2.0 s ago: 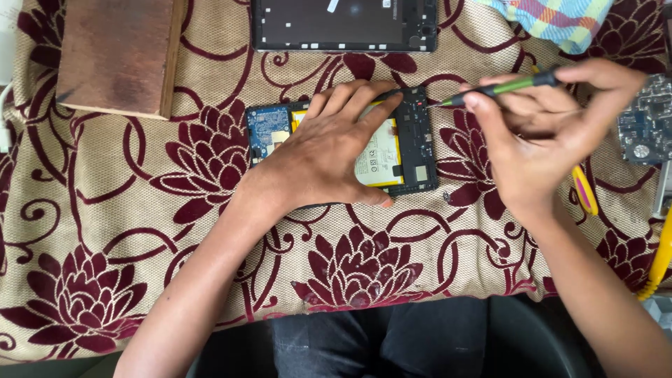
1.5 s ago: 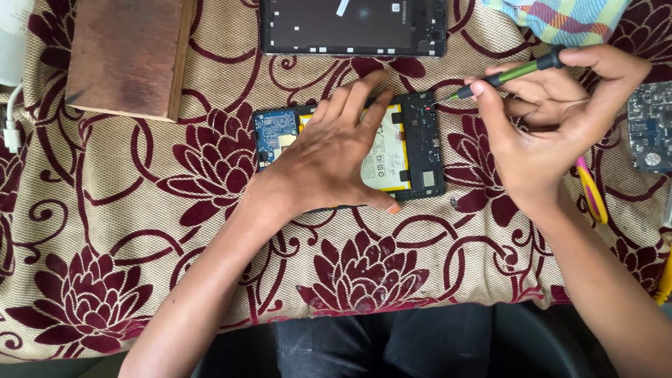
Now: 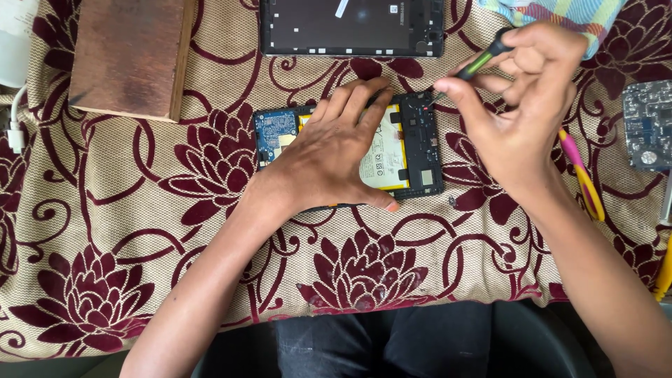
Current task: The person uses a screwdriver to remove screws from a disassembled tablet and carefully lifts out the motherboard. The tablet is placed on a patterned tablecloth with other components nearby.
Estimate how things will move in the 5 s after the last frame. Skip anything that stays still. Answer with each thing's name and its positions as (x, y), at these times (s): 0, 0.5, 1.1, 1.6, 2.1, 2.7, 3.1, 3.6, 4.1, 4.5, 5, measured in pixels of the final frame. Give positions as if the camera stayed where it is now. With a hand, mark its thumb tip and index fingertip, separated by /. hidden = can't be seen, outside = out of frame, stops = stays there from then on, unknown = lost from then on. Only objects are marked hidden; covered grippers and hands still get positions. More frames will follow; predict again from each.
green and black precision screwdriver: (472, 66) (465, 60) (479, 57) (476, 60) (478, 61) (488, 57) (482, 60) stops
right hand: (450, 79)/(513, 48) (469, 73)/(501, 33) (470, 69)/(531, 30) (462, 70)/(526, 30) (456, 77)/(522, 30) (476, 72)/(538, 29) (471, 75)/(531, 31) (468, 79)/(524, 41) (469, 82)/(533, 38) (461, 83)/(529, 40) (478, 77)/(542, 43)

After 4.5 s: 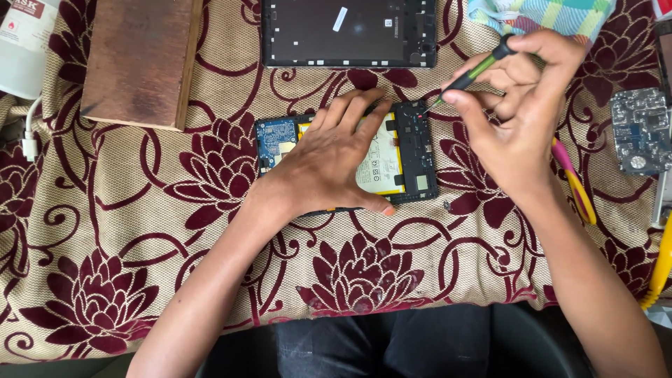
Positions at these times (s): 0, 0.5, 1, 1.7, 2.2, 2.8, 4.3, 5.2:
green and black precision screwdriver: (471, 75) (476, 73) (486, 72) (485, 149) (482, 151) (479, 151) (560, 119) (511, 144)
left hand: (386, 221)/(382, 95) (395, 216)/(388, 94) (407, 185)/(399, 92) (407, 195)/(411, 116) (405, 197)/(409, 119) (404, 197)/(414, 127) (406, 194)/(415, 131) (442, 182)/(443, 169)
right hand: (454, 91)/(516, 49) (470, 85)/(528, 52) (476, 87)/(543, 43) (487, 152)/(524, 120) (484, 153)/(520, 121) (481, 151)/(519, 115) (544, 122)/(624, 112) (514, 143)/(560, 123)

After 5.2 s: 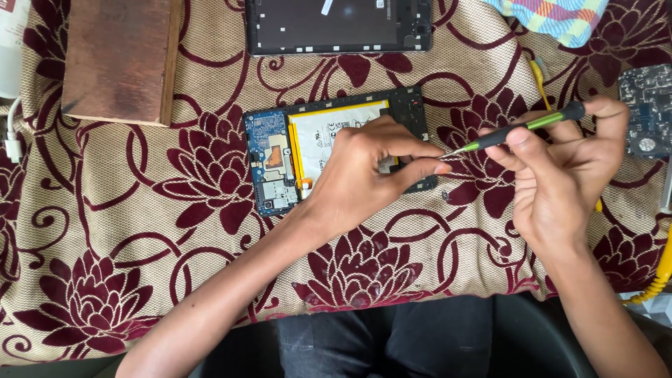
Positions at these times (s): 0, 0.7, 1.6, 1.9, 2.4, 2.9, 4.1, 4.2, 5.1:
green and black precision screwdriver: (517, 130) (529, 166) (511, 177) (510, 180) (520, 185) (525, 186) (500, 179) (493, 178) (484, 188)
left hand: (440, 175)/(441, 160) (410, 171)/(423, 160) (407, 169)/(418, 156) (400, 165)/(414, 153) (427, 177)/(422, 163) (430, 182)/(428, 169) (428, 181)/(425, 133) (431, 184)/(424, 136) (395, 171)/(428, 165)
right hand: (520, 129)/(570, 106) (521, 168)/(631, 156) (494, 178)/(599, 173) (492, 183)/(588, 171) (503, 187)/(573, 166) (511, 184)/(613, 175) (487, 186)/(568, 168) (481, 187)/(556, 172) (455, 201)/(533, 174)

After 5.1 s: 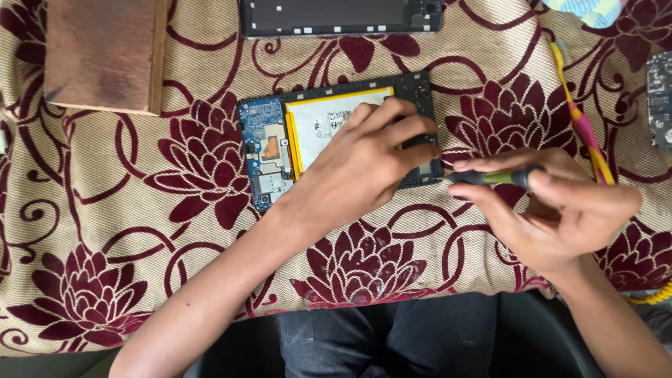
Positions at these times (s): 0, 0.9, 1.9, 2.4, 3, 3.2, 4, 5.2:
green and black precision screwdriver: (491, 177) (454, 181) (461, 170) (471, 166) (592, 96) (586, 94) (588, 92) (512, 70)
left hand: (396, 159)/(431, 152) (390, 170)/(429, 152) (394, 166)/(430, 149) (388, 171)/(428, 150) (391, 167)/(429, 148) (388, 168)/(429, 148) (388, 165)/(428, 147) (372, 140)/(405, 118)
right hand: (459, 191)/(546, 162) (448, 194)/(488, 182) (466, 189)/(505, 175) (456, 198)/(523, 175) (566, 105)/(598, 98) (562, 103)/(667, 87) (564, 102)/outside (493, 87)/(574, 58)

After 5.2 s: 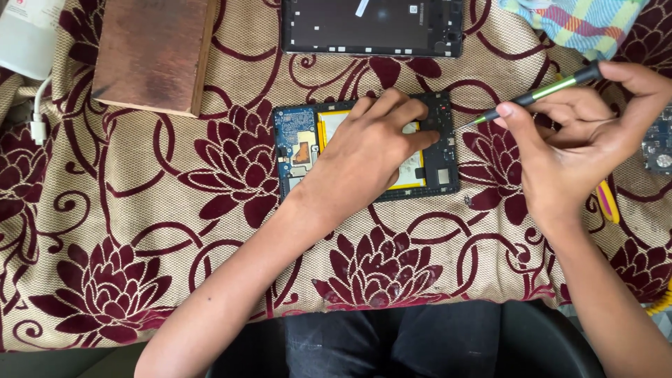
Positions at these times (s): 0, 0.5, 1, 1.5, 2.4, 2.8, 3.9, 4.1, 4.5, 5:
green and black precision screwdriver: (531, 97) (531, 102) (539, 106) (539, 111) (538, 117) (535, 118) (537, 119) (530, 117) (524, 114) (499, 119)
left hand: (400, 151)/(432, 133) (401, 151)/(432, 133) (450, 158)/(446, 135) (438, 150)/(444, 140) (436, 151)/(442, 139) (438, 152)/(443, 141) (444, 164)/(442, 124) stops
right hand: (512, 111)/(590, 90) (513, 114)/(593, 89) (521, 120)/(607, 91) (521, 121)/(609, 96) (517, 124)/(611, 105) (514, 124)/(608, 106) (519, 125)/(605, 108) (514, 128)/(594, 111) (510, 125)/(583, 109) (486, 125)/(546, 103)

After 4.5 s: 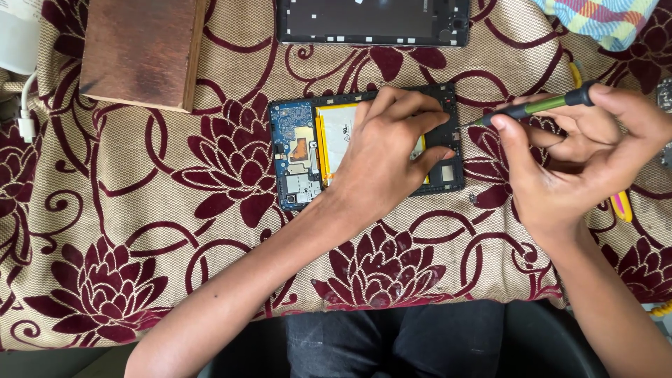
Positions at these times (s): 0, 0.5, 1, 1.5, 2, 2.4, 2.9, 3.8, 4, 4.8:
green and black precision screwdriver: (528, 108) (501, 115) (488, 109) (497, 101) (499, 90) (498, 98) (501, 68) (476, 51) (477, 48) (464, 33)
left hand: (446, 161)/(445, 117) (444, 163)/(443, 120) (446, 162)/(443, 120) (442, 162)/(441, 121) (398, 97)/(410, 59) (394, 114)/(410, 81) (393, 112)/(409, 77) (381, 118)/(421, 95) (381, 118)/(421, 95) (334, 94)/(397, 84)
right hand: (512, 120)/(591, 104) (487, 121)/(552, 97) (483, 112)/(531, 88) (485, 109)/(548, 89) (476, 113)/(552, 81) (485, 101)/(546, 71) (488, 79)/(571, 51) (465, 62)/(530, 28) (461, 60)/(526, 26) (438, 52)/outside

